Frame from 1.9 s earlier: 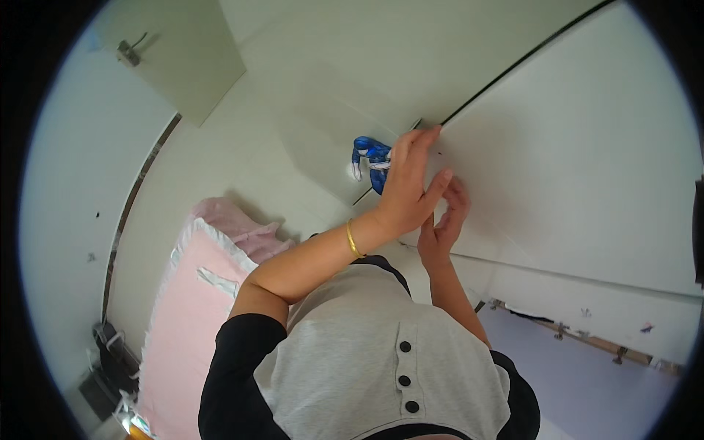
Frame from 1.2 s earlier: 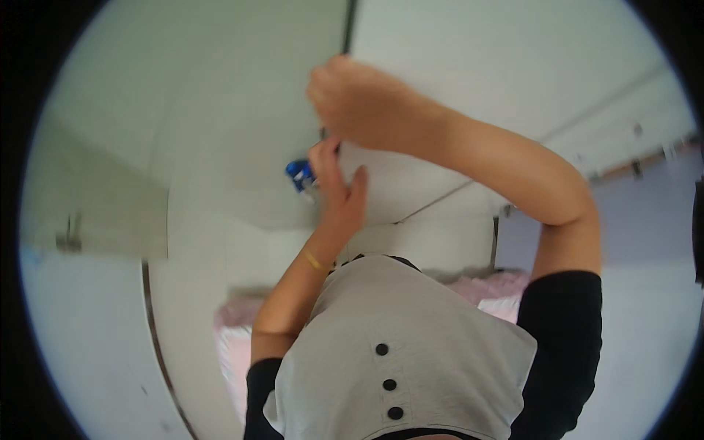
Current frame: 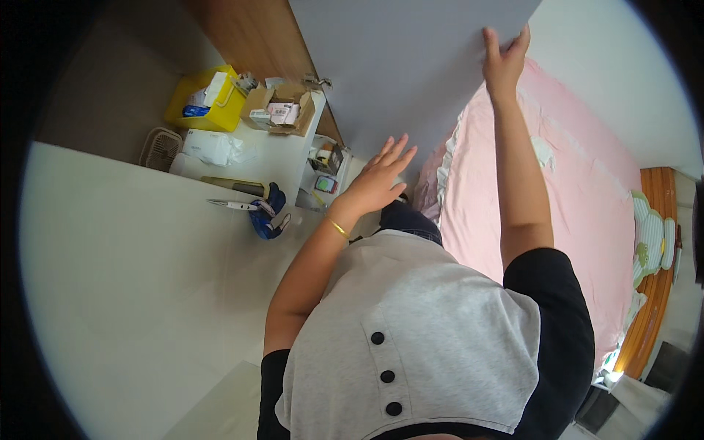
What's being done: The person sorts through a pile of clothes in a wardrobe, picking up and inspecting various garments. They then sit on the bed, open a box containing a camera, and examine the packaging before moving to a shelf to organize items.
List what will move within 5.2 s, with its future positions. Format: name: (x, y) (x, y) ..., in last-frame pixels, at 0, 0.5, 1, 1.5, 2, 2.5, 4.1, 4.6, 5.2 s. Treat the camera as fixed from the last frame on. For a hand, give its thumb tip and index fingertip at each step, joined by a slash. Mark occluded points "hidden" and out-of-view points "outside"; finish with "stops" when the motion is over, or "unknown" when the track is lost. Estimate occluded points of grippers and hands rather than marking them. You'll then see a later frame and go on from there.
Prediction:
white and lavender wardrobe door: (401, 66) (392, 72) (384, 74) (374, 21) (374, 21) (435, 24) (386, 45) stops
white and lavender wardrobe door with handle: (132, 275) (132, 275) (132, 275) (132, 275) (132, 275) (132, 275) (299, 337) (335, 399) (306, 416)
white ribbed garment: (541, 152) (541, 152) (541, 152) (541, 152) (541, 152) (541, 152) (458, 179) (454, 201) (435, 242)
left hand: (402, 185)/(415, 148) (385, 186)/(389, 158) unknown
right hand: (483, 30)/(517, 17) outside (474, 26)/(487, 21) (439, 213)/(443, 205) (464, 186)/(468, 181) (509, 183)/(508, 173) (447, 207)/(437, 194) (428, 194)/(421, 187) (409, 216)/(398, 210)

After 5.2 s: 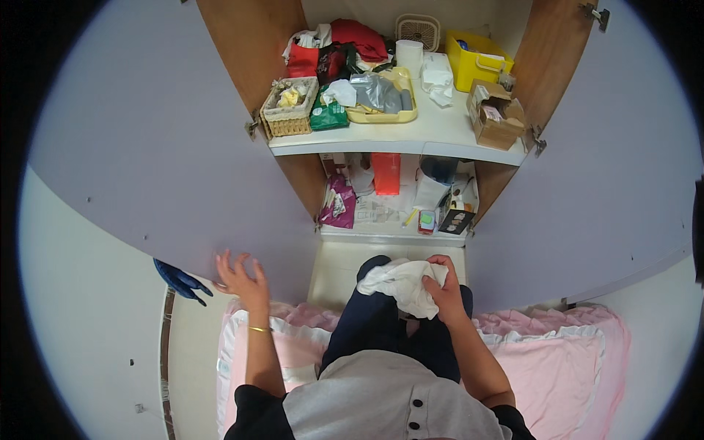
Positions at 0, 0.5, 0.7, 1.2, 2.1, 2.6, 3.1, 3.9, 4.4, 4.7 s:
white and lavender wardrobe door with handle: (160, 154) (270, 99) stops
white ribbed garment: (404, 284) (426, 261) (427, 221) (434, 122) (481, 49) (446, 67) (441, 80) (426, 92) (415, 91) (412, 89)
red garment: (359, 38) (359, 38) (359, 38) (359, 38) (359, 38) (367, 32) (349, 32) (379, 5) (382, 30) (388, 18)
left hand: (261, 262)/(251, 257) (417, 283)/(412, 252) (418, 252)/(414, 228) (426, 167)/(425, 148) (452, 109)/(456, 106) (361, 58)/(366, 39) (341, 41)/(342, 33) (357, 19)/(347, 19) (359, 50)/(370, 42) (357, 55)/(368, 40)
right hand: (423, 279)/(429, 263) (430, 270)/(431, 251) (431, 255)/(434, 223) (431, 181)/(432, 163) (463, 122)/(470, 119) (422, 122)/(437, 125) (417, 128)/(432, 135) (404, 131)/(415, 137) (394, 125)/(406, 127) (393, 121)/(403, 123)

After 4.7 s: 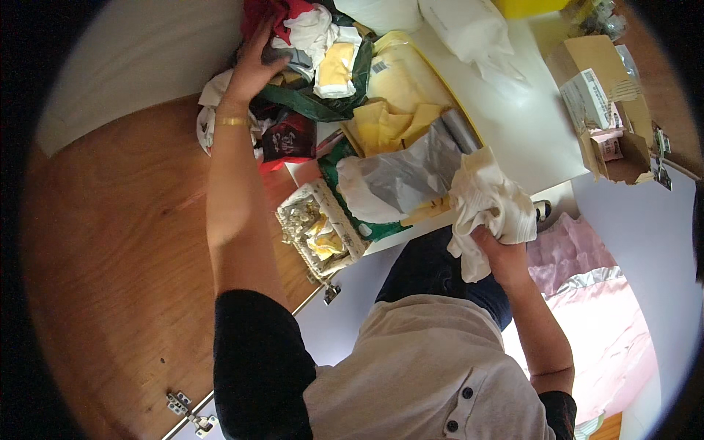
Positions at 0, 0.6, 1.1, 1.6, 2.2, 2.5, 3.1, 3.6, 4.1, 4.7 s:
white ribbed garment: (489, 207) (479, 201) (481, 203) (481, 205) (482, 196) (481, 191) (478, 194) (484, 192) (481, 196) (477, 200)
red garment: (273, 13) (251, 20) stops
gray bra with cream lining: (289, 59) (271, 59) (284, 57) (285, 62) (249, 74) (293, 65) (270, 68) (235, 74) (245, 66) (268, 79)
left hand: (290, 56)/(274, 20) (279, 72)/(249, 59) (280, 79)/(260, 33) (288, 68)/(290, 43) (233, 68)/(226, 72) (298, 87)/(293, 60) (261, 79)/(251, 54) (185, 95)/(189, 91) (229, 101)/(220, 68) (346, 148)/(354, 136)
right hand: (473, 229)/(482, 200) (465, 223)/(473, 195) (467, 225)/(476, 197) (467, 227)/(476, 198) (469, 218)/(476, 191) stops

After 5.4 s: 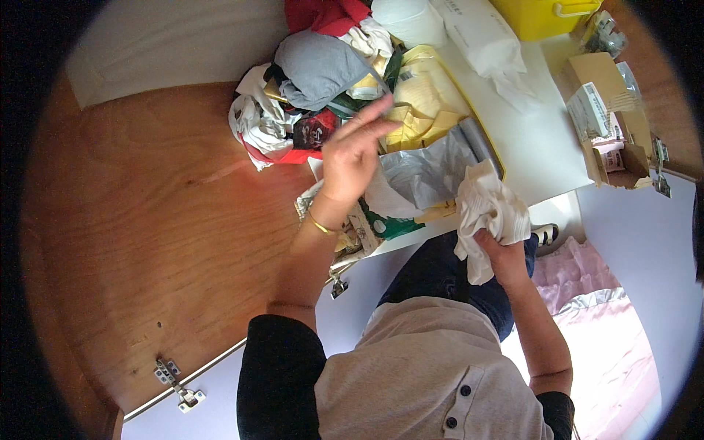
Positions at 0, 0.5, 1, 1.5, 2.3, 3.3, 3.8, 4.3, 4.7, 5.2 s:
red garment: (324, 14) (324, 14) (324, 14) (324, 14) (324, 14) (324, 14) (324, 14) (324, 14) (316, 17) (260, 22)
gray bra with cream lining: (319, 68) (324, 62) (297, 52) (308, 55) (270, 61) (293, 54) (296, 56) (298, 55) (279, 82) (279, 82)
left hand: (369, 132)/(394, 119) (327, 91)/(312, 46) (276, 48)/(262, 40) (330, 81)/(306, 45) (256, 69)/(261, 69) (328, 71)/(302, 52) (296, 69)/(283, 50) (322, 91)/(323, 76) (285, 21)/(266, 17) (197, 30)/(190, 28)

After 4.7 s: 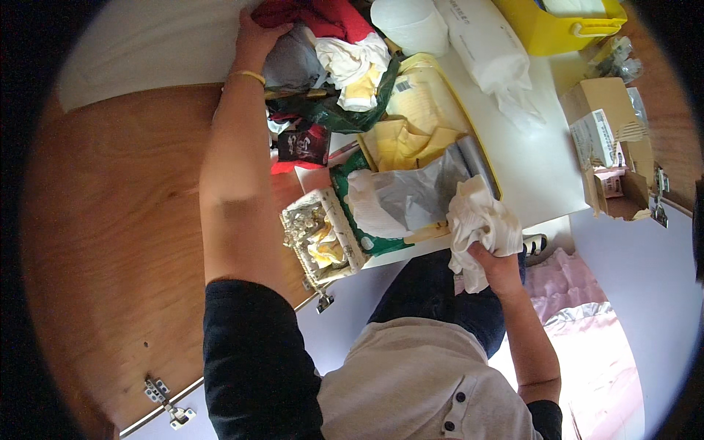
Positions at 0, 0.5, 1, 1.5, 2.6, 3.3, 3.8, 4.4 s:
white ribbed garment: (482, 225) (481, 225) (484, 227) (425, 72) (352, 72) stops
red garment: (313, 16) (251, 20) (293, 39) stops
red and black bag of white clothes: (288, 143) (288, 143) (288, 143) (288, 143) (269, 137) (262, 139) (253, 181) hidden
left hand: (280, 18)/(261, 12) (187, 25)/(180, 23) (335, 70)/(327, 49) (341, 131)/(347, 119) (251, 137)/(249, 128) (307, 152)/(299, 147) (503, 301)/(511, 278) (527, 373)/(543, 366)
right hand: (470, 245)/(480, 218) (471, 245)/(482, 217) (473, 246)/(481, 219) (413, 106)/(429, 66) (486, 256)/(481, 239) (507, 306)/(510, 292) (519, 346)/(525, 334) (520, 382)/(532, 374)

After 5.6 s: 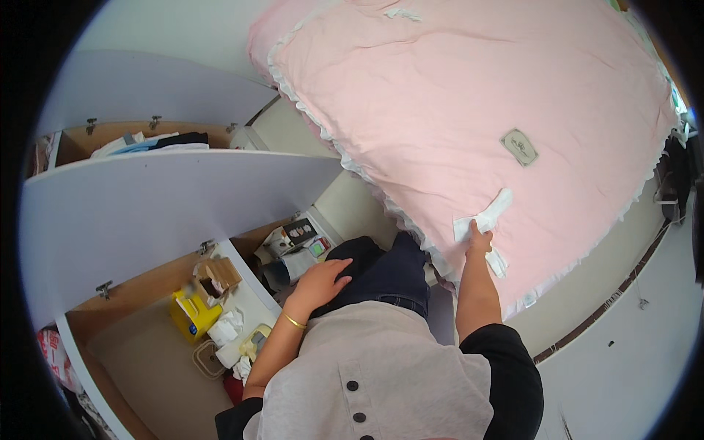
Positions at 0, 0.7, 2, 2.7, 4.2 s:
pair of white socks: (485, 218) (447, 134) (399, 67) (377, 166) (248, 345)
single white sock: (403, 14) (403, 14) (399, 35) (376, 131) (246, 326)
left hand: (348, 278)/(349, 260) (370, 169)/(375, 156) (385, 103)/(375, 76) (362, 171)/(370, 158) (253, 323)/(252, 309)
right hand: (474, 222)/(486, 230) (447, 158)/(458, 145) (410, 49)/(416, 40) (393, 146)/(392, 107) (241, 315)/(239, 314)

